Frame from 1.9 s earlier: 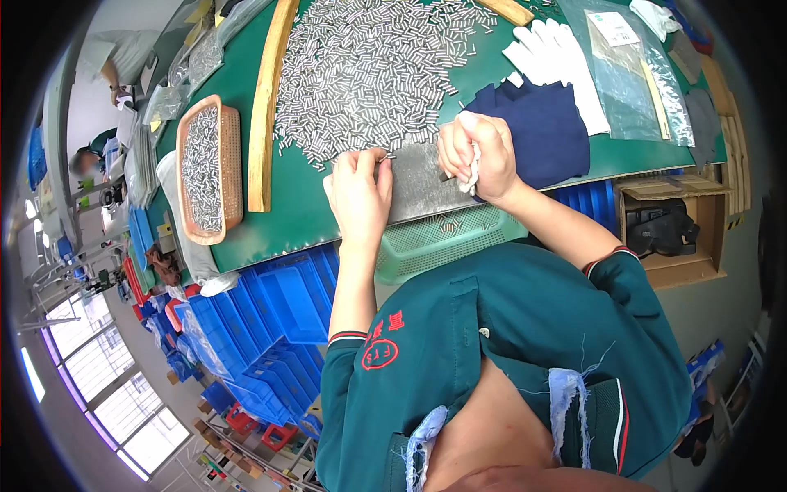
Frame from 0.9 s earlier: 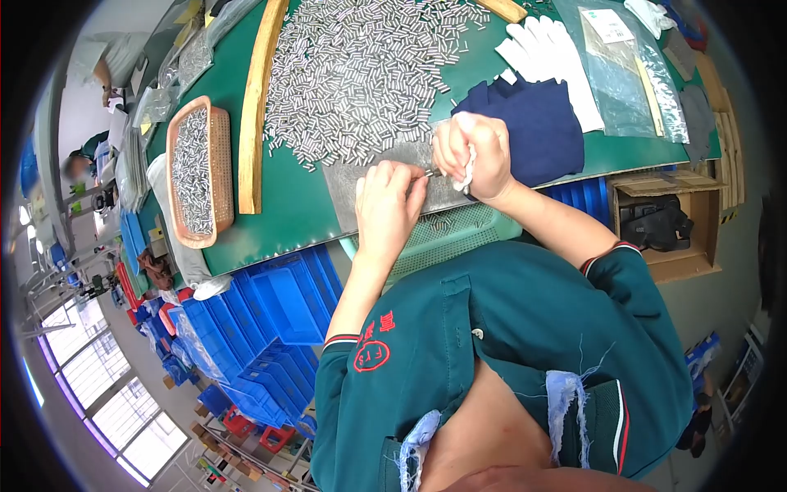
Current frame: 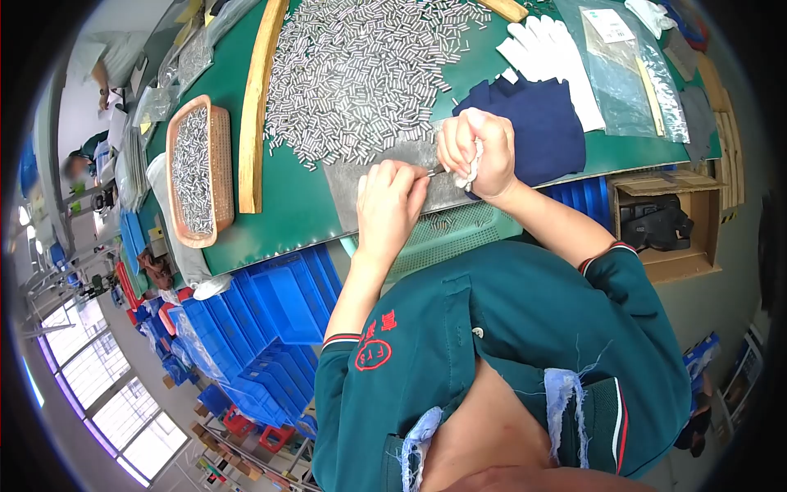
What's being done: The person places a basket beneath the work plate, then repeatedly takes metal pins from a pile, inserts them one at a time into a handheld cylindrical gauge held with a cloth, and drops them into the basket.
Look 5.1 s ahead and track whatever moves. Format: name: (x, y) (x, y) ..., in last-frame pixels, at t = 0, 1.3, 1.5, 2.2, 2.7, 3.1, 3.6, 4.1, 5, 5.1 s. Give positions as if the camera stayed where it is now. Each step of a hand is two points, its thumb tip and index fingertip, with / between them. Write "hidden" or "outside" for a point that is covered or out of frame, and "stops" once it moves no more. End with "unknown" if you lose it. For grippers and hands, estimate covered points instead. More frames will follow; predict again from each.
cloth-wrapped cylindrical gauge tool: (467, 172) (468, 170) (468, 169) (467, 178) (457, 192) (467, 173) (463, 172) (461, 180) (456, 195) (464, 176)
small metal pin: (430, 173) hidden hidden (430, 177) (427, 179) (430, 176) (435, 190) hidden hidden hidden
left hand: (424, 183)/(420, 177) (429, 182)/(427, 170) (426, 186)/(429, 179) (424, 186)/(417, 182) (426, 186)/(417, 183) (425, 187)/(419, 183) (429, 198)/(423, 194) (399, 151)/(391, 145) (426, 182)/(417, 181) (426, 182)/(417, 181)

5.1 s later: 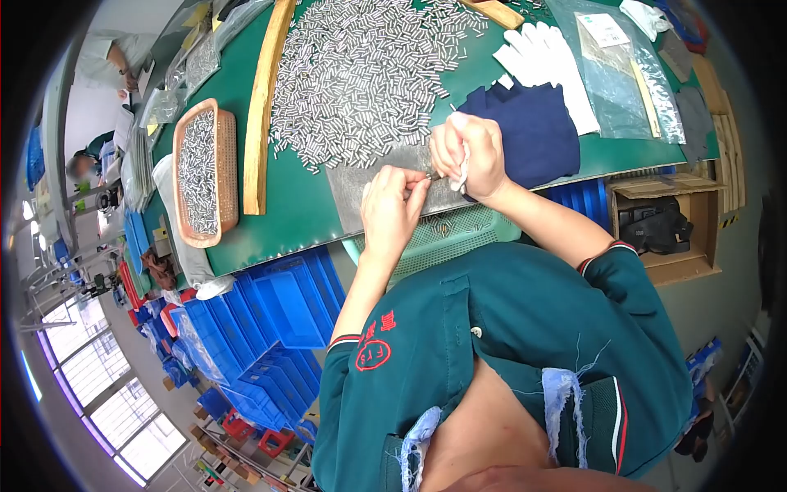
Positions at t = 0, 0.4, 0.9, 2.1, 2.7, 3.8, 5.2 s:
left hand: (425, 186)/(416, 184) (426, 185)/(419, 183) (423, 196)/(423, 188) (424, 191)/(417, 189) (407, 177)/(398, 172) (425, 185)/(417, 181) (423, 192)/(414, 185)
right hand: (457, 118)/(464, 162) (462, 118)/(465, 162) (466, 115)/(469, 159) (463, 114)/(467, 160) (457, 113)/(465, 158) (454, 135)/(460, 173) (458, 113)/(466, 159)

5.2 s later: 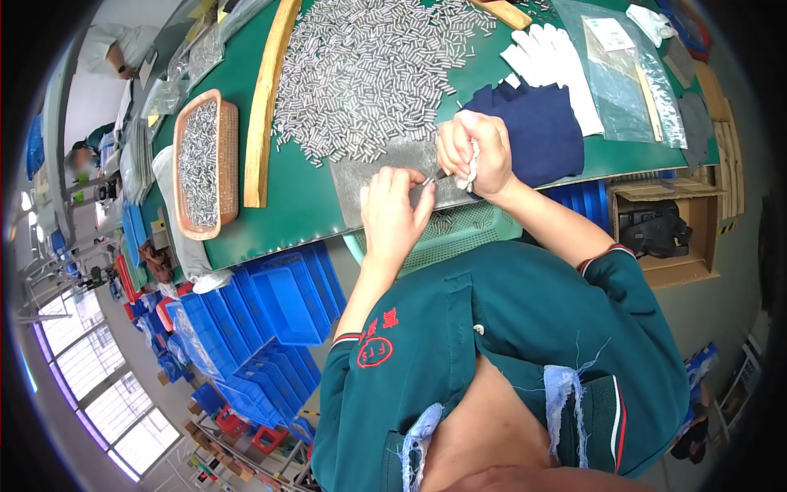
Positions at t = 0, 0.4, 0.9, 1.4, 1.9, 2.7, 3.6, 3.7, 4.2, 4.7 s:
left hand: (427, 188)/(418, 181) (429, 188)/(422, 187) (429, 189)/(423, 187) (432, 201)/(430, 194) (430, 149)/(435, 129) (408, 166)/(401, 139) (426, 165)/(419, 157) (426, 172)/(420, 164) (429, 178)/(423, 174) (429, 179)/(423, 175)
right hand: (467, 109)/(473, 155) (463, 114)/(472, 159) (466, 111)/(472, 156) (490, 99)/(489, 144) (495, 89)/(499, 133) (472, 109)/(473, 151) (476, 107)/(474, 152) (476, 109)/(474, 153) (477, 110)/(476, 153) (475, 102)/(474, 149)

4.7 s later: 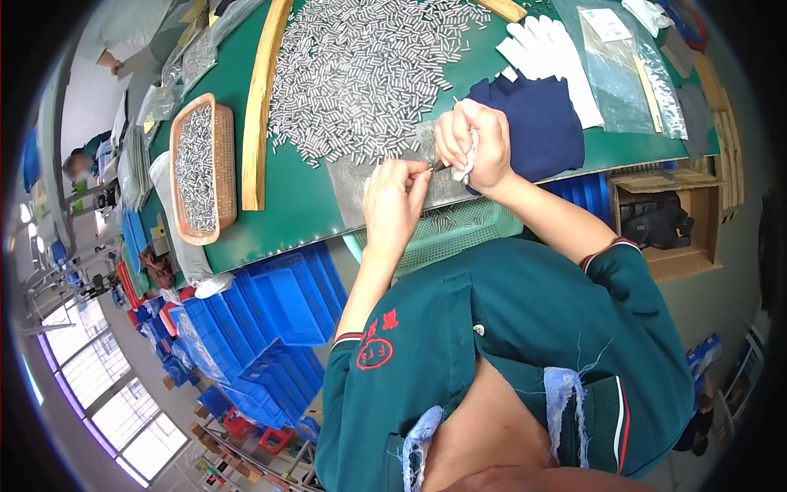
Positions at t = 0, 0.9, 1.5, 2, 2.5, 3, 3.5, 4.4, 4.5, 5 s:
cloth-wrapped cylindrical gauge tool: (462, 167) (461, 167) (465, 172) (465, 170) (463, 170) (464, 171) (461, 187) (463, 176) stops
left hand: (427, 176)/(421, 172) (424, 182)/(426, 172) (426, 184)/(420, 180) (425, 184)/(420, 179) (430, 196)/(424, 190) (427, 177)/(419, 171) (427, 180)/(418, 177) stops
right hand: (470, 97)/(471, 145) (468, 98)/(470, 143) (463, 105)/(470, 149) (466, 105)/(471, 150) (468, 105)/(469, 149) (466, 105)/(469, 150) (457, 130)/(465, 167) (463, 115)/(468, 157) (458, 122)/(464, 160) (469, 107)/(472, 152)

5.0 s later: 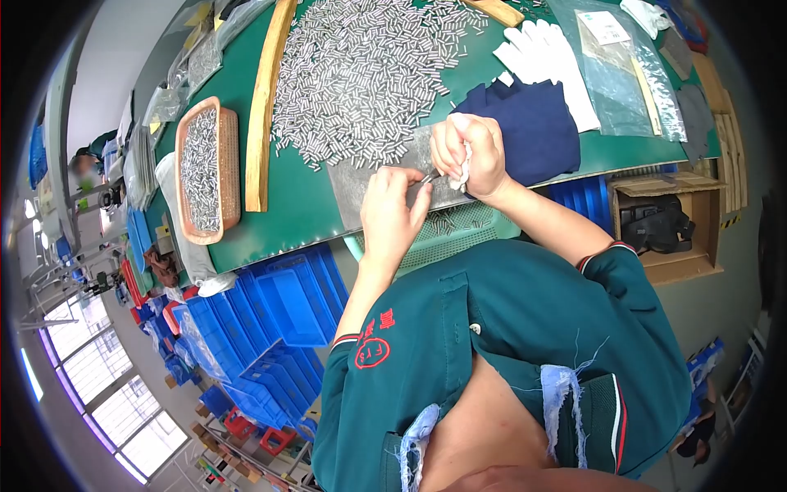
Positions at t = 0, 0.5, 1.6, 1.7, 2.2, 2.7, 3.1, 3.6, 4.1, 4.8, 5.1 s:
cloth-wrapped cylindrical gauge tool: (460, 176) (464, 178) (457, 181) (457, 182) (459, 180) (462, 178) (461, 176) (458, 177) (451, 192) (459, 176) (461, 180)
left hand: (423, 187)/(419, 181) (424, 187)/(417, 185) (424, 187)/(420, 183) (426, 190)/(422, 185) (385, 181)/(377, 173) (425, 184)/(417, 183) stops
right hand: (462, 112)/(466, 156) (461, 114)/(469, 159) (456, 123)/(463, 164) (452, 129)/(461, 167) (456, 120)/(464, 163) (457, 118)/(465, 160) (461, 116)/(466, 160) (453, 123)/(456, 163) (448, 138)/(457, 174) (459, 116)/(465, 158) (455, 116)/(466, 160)

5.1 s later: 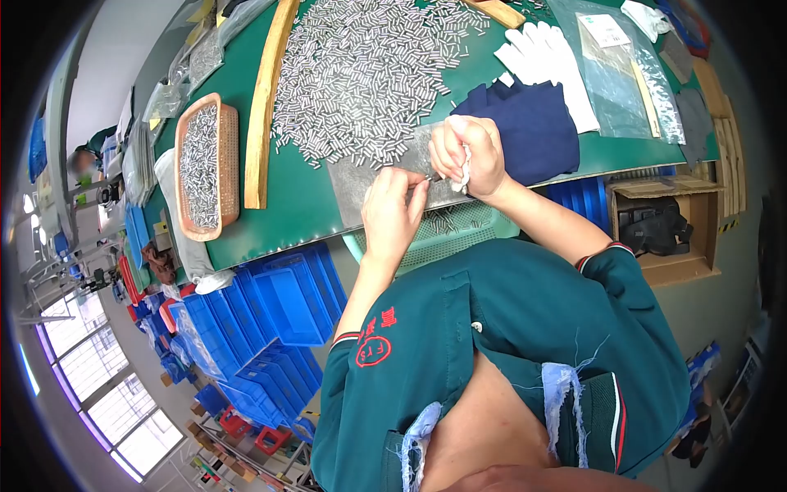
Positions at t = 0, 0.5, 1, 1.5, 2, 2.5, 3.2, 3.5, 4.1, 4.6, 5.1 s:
cloth-wrapped cylindrical gauge tool: (461, 178) (459, 176) (452, 194) (456, 171) (458, 175) (457, 190) (460, 176) (461, 174) (462, 178) (457, 194) (461, 177)
left hand: (424, 186)/(416, 184) (424, 187)/(417, 185) (424, 187)/(417, 185) (385, 178)/(376, 173) (426, 186)/(418, 183) stops
right hand: (457, 115)/(466, 159) (459, 113)/(465, 158) (446, 145)/(455, 178) (460, 104)/(464, 149) (457, 111)/(464, 156) (452, 135)/(461, 172) (462, 115)/(466, 159) (462, 112)/(466, 156) (458, 116)/(466, 158) (447, 143)/(459, 176) (461, 116)/(466, 159)

